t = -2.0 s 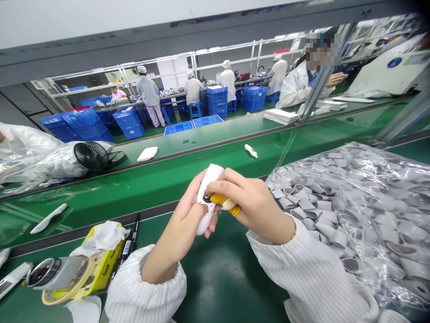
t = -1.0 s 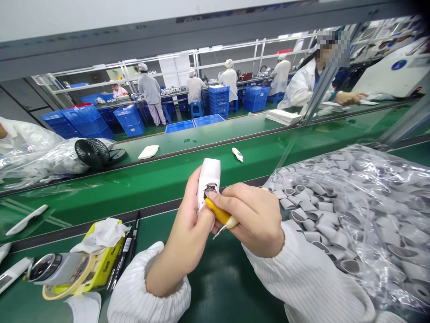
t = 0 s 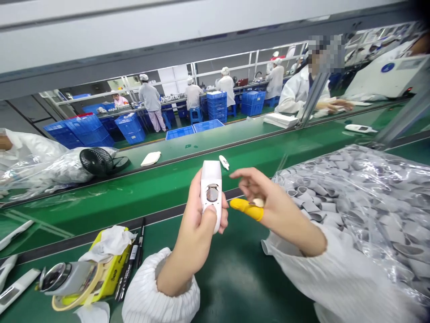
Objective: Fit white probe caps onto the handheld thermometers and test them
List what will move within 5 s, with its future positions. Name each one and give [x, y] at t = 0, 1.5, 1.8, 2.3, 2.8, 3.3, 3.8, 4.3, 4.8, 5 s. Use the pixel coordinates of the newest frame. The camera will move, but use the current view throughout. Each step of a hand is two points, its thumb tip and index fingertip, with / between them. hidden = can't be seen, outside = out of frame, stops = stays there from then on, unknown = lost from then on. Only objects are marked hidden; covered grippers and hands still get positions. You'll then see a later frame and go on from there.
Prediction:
white handheld thermometer: [212, 196] [163, 193] stops
white handheld thermometer: [224, 162] [202, 166] [209, 169] [204, 184] [225, 201] [229, 205] [231, 201] [232, 202] [228, 201] [228, 201]
white probe cap: hidden hidden [288, 217] [278, 182] [255, 166] [244, 172] [242, 172] [242, 175] [236, 176] [235, 176]
small wooden-handled pry tool: [257, 203] hidden [299, 221] [297, 196] [287, 173] [275, 183] [270, 192] [269, 190] [263, 187] [261, 187]
left hand: [218, 200]/[205, 167] [207, 168]/[201, 167] [207, 165]/[204, 165] [205, 177]/[209, 168] [246, 209]/[220, 168] [245, 209]/[224, 169] [238, 208]/[223, 168] [244, 207]/[232, 201] [240, 205]/[226, 212] [239, 206]/[227, 212]

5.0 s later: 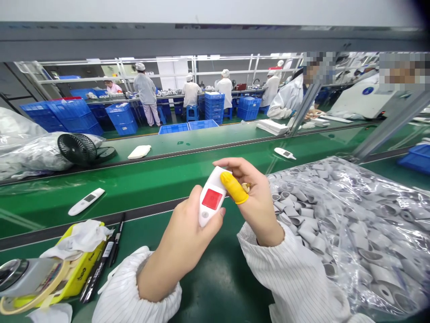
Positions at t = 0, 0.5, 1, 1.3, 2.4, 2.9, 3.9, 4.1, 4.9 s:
white handheld thermometer: [212, 200] [204, 190] [194, 191] [198, 197] [201, 190] [211, 194] [208, 190] [211, 186] [168, 185]
white handheld thermometer: [285, 153] [285, 153] [285, 153] [285, 153] [285, 153] [285, 153] [285, 153] [285, 153] [222, 164]
white probe cap: [221, 175] [214, 165] [194, 162] [204, 170] [202, 168] [213, 172] [204, 166] [226, 171] hidden
white probe cap: hidden hidden hidden hidden hidden hidden [249, 249] [247, 244] [260, 233]
small wooden-handled pry tool: [245, 188] [248, 181] [215, 190] [213, 200] [224, 235] [231, 194] [258, 254] [251, 251] [274, 243]
silver coin battery: hidden hidden [195, 187] [197, 195] [200, 197] [209, 199] [205, 190] hidden hidden
left hand: [223, 206]/[210, 211] [211, 194]/[204, 179] [193, 181]/[200, 172] [195, 183]/[204, 184] [201, 202]/[194, 162] [211, 213]/[201, 165] [207, 197]/[197, 162] [212, 196]/[206, 164] [216, 175]/[214, 167]
right hand: [218, 173]/[214, 167] [223, 171]/[224, 159] [220, 191]/[216, 200] [216, 195]/[211, 205] [209, 204]/[200, 203] [191, 210]/[210, 192] [255, 252]/[246, 244] [254, 248]/[245, 243] [270, 237]/[253, 227]

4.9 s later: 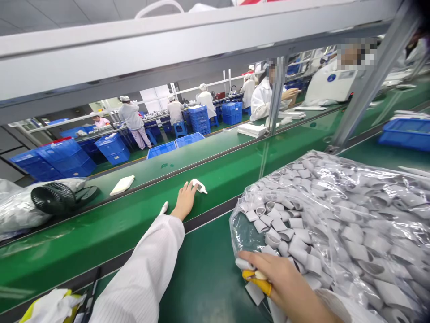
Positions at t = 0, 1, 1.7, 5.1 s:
white handheld thermometer: [199, 186] [170, 273] [155, 278] hidden
white probe cap: [244, 264] [225, 247] [163, 239] hidden
small wooden-handled pry tool: [259, 275] [248, 259] [186, 260] hidden
left hand: [199, 196]/[196, 187] [159, 298]/[167, 224] [167, 287]/[149, 222] outside
right hand: [255, 268]/[235, 259] [225, 254]/[219, 233] [152, 252]/[147, 224] unknown

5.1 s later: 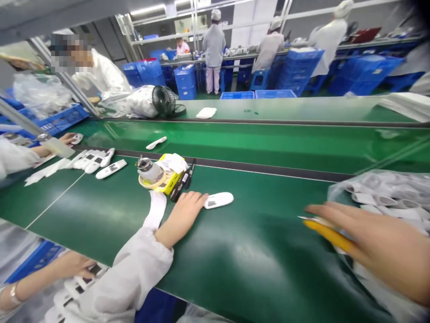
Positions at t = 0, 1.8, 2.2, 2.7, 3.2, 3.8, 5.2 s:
white handheld thermometer: [217, 200] [222, 201] [227, 204] [228, 207] stops
thin black marker pen: [190, 174] [324, 205] [289, 205] [273, 207] stops
black pen cap: hidden [207, 210] [216, 199] [221, 199] [221, 200] [220, 199] [218, 197]
left hand: [198, 203]/[207, 195] [211, 213]/[204, 220] [226, 209]/[223, 200] [228, 204]/[228, 202] [228, 206]/[228, 201] [228, 208]/[227, 203] [227, 209]/[221, 203]

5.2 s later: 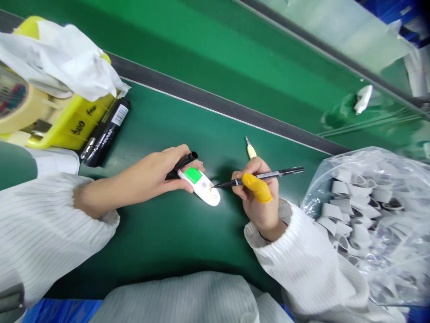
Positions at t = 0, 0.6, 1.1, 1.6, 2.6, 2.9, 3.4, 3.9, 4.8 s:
white handheld thermometer: [200, 184] [200, 184] [200, 184] [200, 185] [205, 181] [204, 189] [204, 189] [204, 189] [357, 297]
thin black marker pen: [259, 177] [257, 177] [259, 177] [259, 177] [281, 185] [283, 208] hidden hidden hidden
black pen cap: [186, 161] [187, 161] [186, 160] [186, 161] [192, 176] [199, 190] hidden hidden hidden
left hand: [198, 185]/[189, 169] [200, 186]/[192, 168] [201, 186]/[192, 168] [202, 186]/[195, 169] [194, 182]/[189, 177] [203, 201]/[193, 189] [269, 305]/[229, 263] unknown
right hand: [245, 171]/[247, 179] [239, 172]/[245, 180] [240, 170]/[245, 179] [241, 170]/[247, 181] [308, 166]/[260, 181] [314, 200]/[263, 209] unknown

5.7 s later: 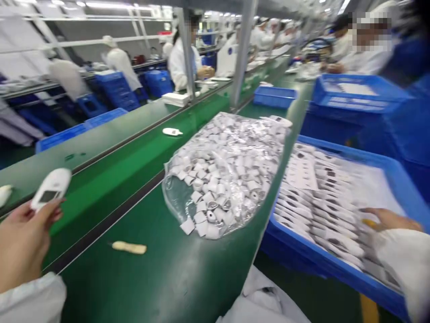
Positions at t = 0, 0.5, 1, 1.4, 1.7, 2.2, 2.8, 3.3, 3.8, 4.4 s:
white handheld thermometer: [51, 191] outside outside [16, 267] [41, 256] [3, 264] outside outside outside [36, 257]
white probe cap: hidden [188, 221] [77, 199] outside outside outside outside outside outside [15, 218]
small wooden-handled pry tool: [128, 247] [128, 247] [128, 247] [128, 247] [128, 247] [128, 247] [128, 247] [86, 234] [21, 244] outside
left hand: [60, 194]/[45, 200] outside unknown

